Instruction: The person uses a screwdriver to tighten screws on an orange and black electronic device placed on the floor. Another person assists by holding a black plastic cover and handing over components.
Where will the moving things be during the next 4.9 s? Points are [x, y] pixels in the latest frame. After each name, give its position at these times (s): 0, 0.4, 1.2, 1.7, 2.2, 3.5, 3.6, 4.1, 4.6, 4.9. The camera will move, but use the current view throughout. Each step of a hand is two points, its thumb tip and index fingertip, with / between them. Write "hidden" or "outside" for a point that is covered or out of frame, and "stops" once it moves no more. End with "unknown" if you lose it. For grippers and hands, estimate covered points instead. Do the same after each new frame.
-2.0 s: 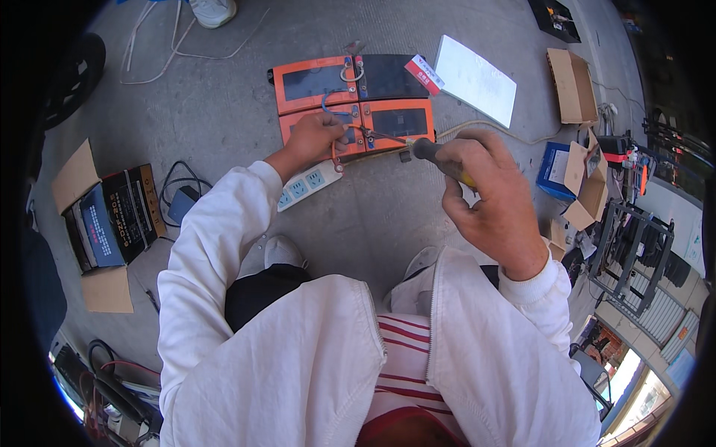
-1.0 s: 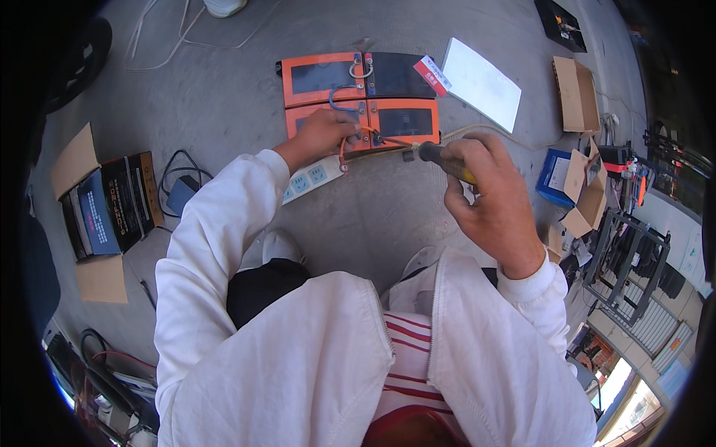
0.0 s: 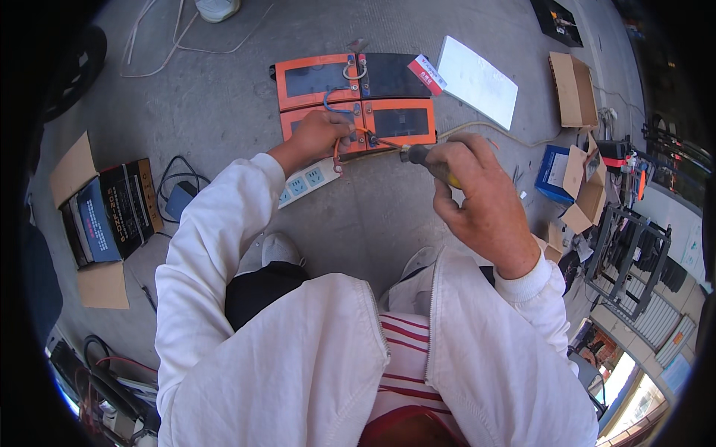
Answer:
yellow and black screwdriver: [424, 158] [410, 153] [430, 141] [433, 149] [429, 149] [430, 145] [430, 143] [422, 148] [414, 155] [421, 153]
left hand: [353, 126]/[352, 132] [344, 126]/[345, 130] [331, 153]/[343, 144] [328, 161]/[337, 155] [331, 159]/[336, 157] [333, 159]/[341, 154] [332, 157]/[341, 151] stops
right hand: [445, 185]/[436, 158] [413, 171]/[434, 148] [415, 151]/[434, 121] [432, 162]/[455, 136] [432, 164]/[445, 133] [433, 157]/[445, 129] [432, 154]/[445, 128] [416, 165]/[432, 136] [404, 170]/[425, 141] [415, 161]/[435, 140]

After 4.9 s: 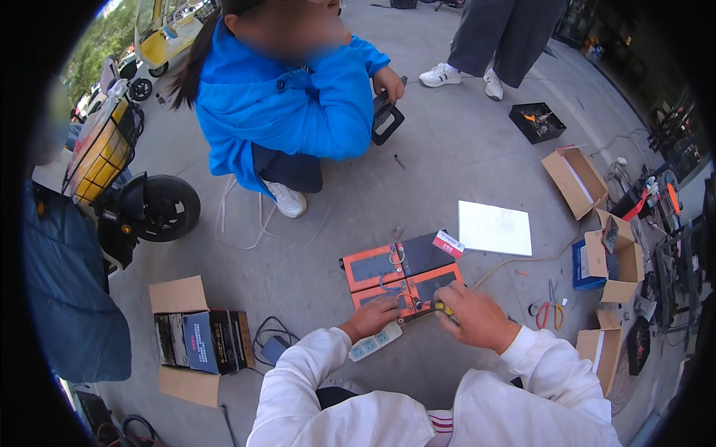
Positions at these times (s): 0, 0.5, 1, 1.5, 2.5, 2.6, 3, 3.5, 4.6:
left hand: [391, 319]/[398, 313] [392, 319]/[398, 313] [391, 318]/[395, 313] [392, 316]/[398, 311] [409, 325]/[422, 308] [409, 324]/[422, 308] [407, 322]/[423, 307] stops

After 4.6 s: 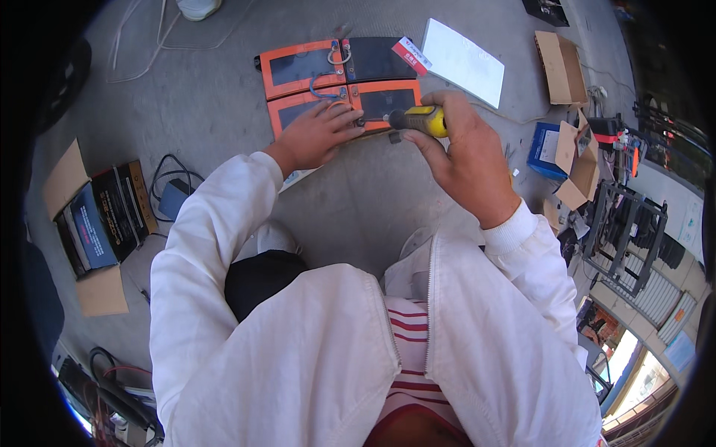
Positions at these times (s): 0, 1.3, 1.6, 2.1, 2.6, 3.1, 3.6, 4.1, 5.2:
yellow and black screwdriver: [409, 120] [410, 117] [412, 115] [414, 121] [414, 118] [421, 127] [419, 125] [422, 119] [424, 115]
left hand: [333, 148]/[361, 130] [330, 150]/[361, 132] [327, 146]/[359, 128] [311, 138]/[327, 123] [321, 139]/[325, 131] [332, 134]/[334, 125] stops
right hand: [414, 133]/[430, 107] [403, 104]/[418, 108] [405, 100]/[419, 110] [409, 101]/[425, 112] [402, 102]/[417, 109] [411, 114]/[429, 116] [421, 110]/[432, 112] [431, 98]/[442, 105] [436, 94]/[447, 101]

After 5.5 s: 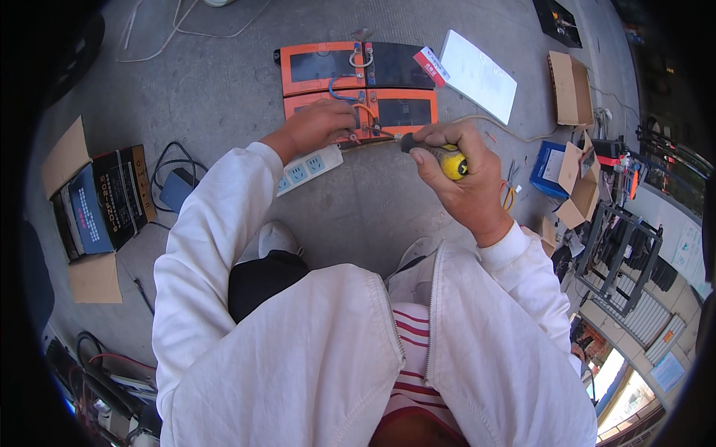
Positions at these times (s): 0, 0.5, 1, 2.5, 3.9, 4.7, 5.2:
yellow and black screwdriver: [423, 149] [411, 160] [438, 120] [421, 134] [423, 129] stops
right hand: [409, 155]/[431, 141] [402, 185]/[418, 156] [441, 112]/[460, 107] [414, 146]/[435, 119] [415, 136]/[438, 118] [404, 134]/[427, 117] [402, 132]/[427, 116]

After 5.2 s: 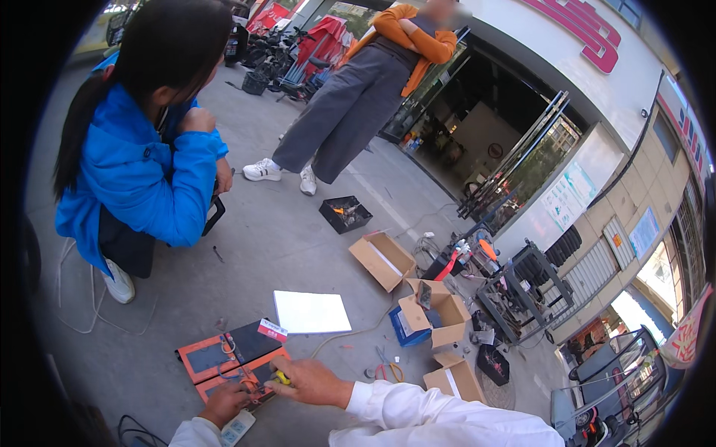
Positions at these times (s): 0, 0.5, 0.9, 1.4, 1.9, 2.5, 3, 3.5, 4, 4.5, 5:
right hand: [268, 385]/[277, 369] [267, 385]/[275, 369] [272, 385]/[281, 370] [271, 387]/[278, 368] [272, 387]/[277, 369] [278, 389]/[287, 374] [278, 384]/[284, 366] [286, 388]/[290, 373] stops

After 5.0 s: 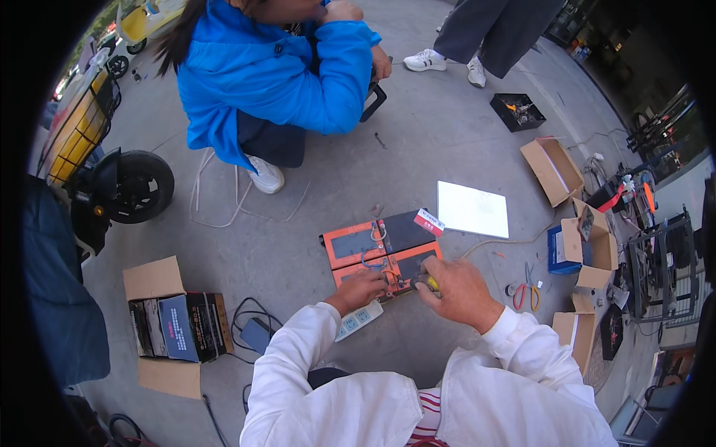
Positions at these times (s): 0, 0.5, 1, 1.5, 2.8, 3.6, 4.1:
right hand: [423, 291]/[429, 271] [430, 289]/[434, 270] [426, 287]/[431, 269] [419, 280]/[433, 265] [424, 274]/[436, 263] [427, 284]/[432, 266] [428, 286]/[432, 269]

